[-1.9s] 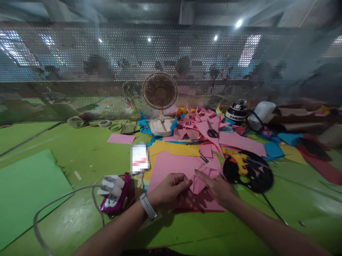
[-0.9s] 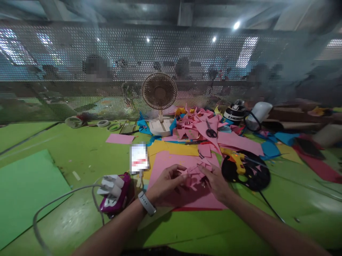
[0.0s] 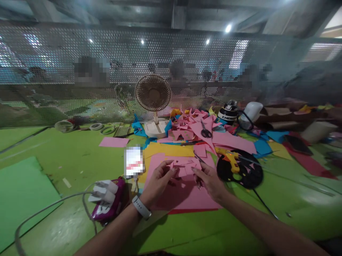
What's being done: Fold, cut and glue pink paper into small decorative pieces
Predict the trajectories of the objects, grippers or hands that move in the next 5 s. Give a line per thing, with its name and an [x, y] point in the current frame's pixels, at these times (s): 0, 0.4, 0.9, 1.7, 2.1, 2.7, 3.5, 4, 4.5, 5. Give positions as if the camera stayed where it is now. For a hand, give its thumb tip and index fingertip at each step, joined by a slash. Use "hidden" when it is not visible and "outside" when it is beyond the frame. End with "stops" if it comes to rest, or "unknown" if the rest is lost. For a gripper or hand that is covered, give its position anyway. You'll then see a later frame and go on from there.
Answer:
small folded pink paper piece: [185, 169] [184, 168] [186, 169] [185, 172] [186, 172] [187, 171] hidden hidden [179, 177] [177, 174]
large creased pink paper sheet: hidden hidden hidden [274, 134] [247, 156] [240, 152] [203, 173] [216, 160] [180, 15] outside
left hand: [176, 168]/[176, 163] [170, 163]/[176, 162] [175, 169]/[176, 165] [179, 171]/[177, 172] [180, 171]/[177, 171] [180, 172]/[178, 172] [171, 183]/[177, 166] [159, 159]/[164, 160] [158, 159]/[167, 157] [161, 162]/[167, 159]
right hand: [193, 169]/[195, 173] [193, 169]/[195, 174] [196, 166]/[198, 172] [308, 174]/[281, 164] [291, 176]/[289, 175] [265, 160]/[265, 149] [235, 153]/[239, 135] [248, 150]/[244, 153] [229, 72]/[216, 39] outside/[84, 1]

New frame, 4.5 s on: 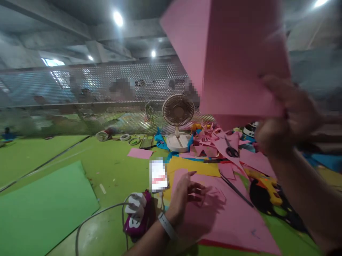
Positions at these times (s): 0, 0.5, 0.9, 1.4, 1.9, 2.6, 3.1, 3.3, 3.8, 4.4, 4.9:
small folded pink paper piece: [211, 197] [208, 193] [209, 197] [204, 198] [205, 195] [209, 193] [210, 194] [211, 192] [210, 187] [211, 186] [211, 189]
large creased pink paper sheet: [232, 60] [136, 45] hidden hidden hidden hidden hidden hidden hidden hidden hidden
left hand: [188, 174]/[195, 173] [192, 177]/[195, 174] [194, 177]/[198, 177] [191, 176]/[194, 178] [195, 188]/[193, 175] [196, 190]/[194, 182] [199, 190]/[197, 191] [200, 188]/[197, 190] [201, 183]/[197, 182] [202, 185]/[197, 172] [205, 186]/[203, 180]
right hand: [284, 103]/[269, 77] [146, 41]/[145, 50] [234, 175]/[221, 168] [221, 199]/[213, 198] [220, 201]/[212, 198] [222, 190]/[216, 188] [220, 192]/[220, 182] [219, 192]/[217, 182] [223, 188]/[221, 178] [222, 187]/[219, 179] [225, 189]/[216, 183]

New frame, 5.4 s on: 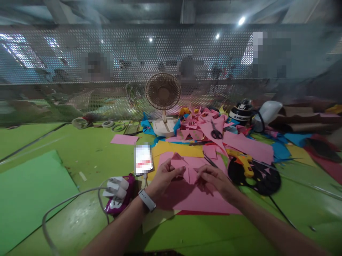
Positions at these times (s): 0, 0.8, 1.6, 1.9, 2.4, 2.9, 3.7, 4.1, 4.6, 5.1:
small folded pink paper piece: [189, 172] [192, 175] [192, 174] [195, 175] [191, 164] [195, 180] stops
left hand: [185, 169]/[182, 167] [172, 158]/[181, 161] [187, 174]/[187, 161] [186, 174]/[187, 160] [186, 171]/[187, 164] [190, 185]/[196, 176] [183, 182]/[193, 179] [185, 186]/[195, 181] stops
right hand: [202, 172]/[199, 178] [209, 171]/[201, 164] [205, 171]/[201, 165] [207, 170]/[203, 165] [205, 171]/[200, 166] [201, 178]/[192, 172] [201, 175]/[194, 172] [198, 181]/[196, 179] [196, 175]/[196, 176] [195, 175]/[197, 177]

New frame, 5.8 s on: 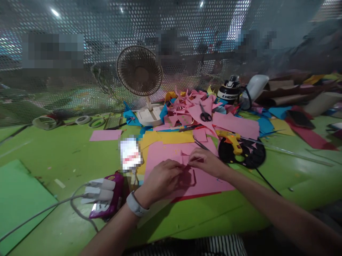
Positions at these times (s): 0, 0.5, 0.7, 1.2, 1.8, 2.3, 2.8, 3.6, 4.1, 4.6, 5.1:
left hand: [181, 178]/[188, 174] [182, 178]/[188, 174] [182, 178]/[188, 174] [183, 178]/[187, 175] [180, 178]/[186, 172] [182, 180]/[183, 179] [182, 181]/[187, 171] [183, 181]/[184, 176] stops
right hand: [189, 163]/[190, 164] [191, 166]/[189, 166] [190, 166]/[189, 166] [188, 162]/[189, 163] [189, 162]/[189, 163] [190, 163]/[190, 162] [190, 162]/[190, 163] [190, 161]/[192, 163] [189, 161]/[192, 163] [189, 161]/[190, 156] [190, 162]/[187, 154]

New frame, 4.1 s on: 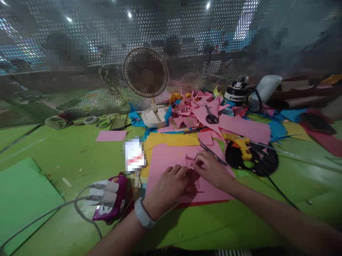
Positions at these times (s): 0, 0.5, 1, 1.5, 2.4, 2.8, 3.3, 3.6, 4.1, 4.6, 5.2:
left hand: [187, 186]/[188, 182] [187, 185]/[188, 182] [188, 184]/[187, 183] [184, 183]/[189, 179] [194, 172]/[185, 177] [193, 175]/[182, 180] [193, 182]/[197, 175] [190, 187]/[193, 170] [188, 189]/[191, 173] [188, 190]/[191, 173] [186, 193]/[188, 184]
right hand: [194, 165]/[197, 167] [194, 165]/[195, 160] [195, 166]/[192, 157] [196, 166]/[190, 158] [195, 166]/[191, 158] [196, 166]/[190, 158] [198, 159]/[193, 154] [197, 180]/[197, 174] [196, 179]/[195, 175] [195, 177]/[195, 173] [195, 172]/[194, 172]

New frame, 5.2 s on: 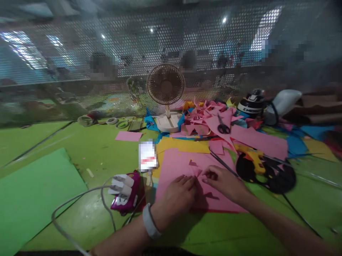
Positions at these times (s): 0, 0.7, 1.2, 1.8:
left hand: [195, 197]/[197, 189] [191, 193]/[197, 187] [190, 194]/[197, 186] [192, 193]/[200, 182]
right hand: [205, 178]/[204, 178] [208, 180]/[205, 182] [207, 183]/[207, 185] [208, 182]/[208, 186]

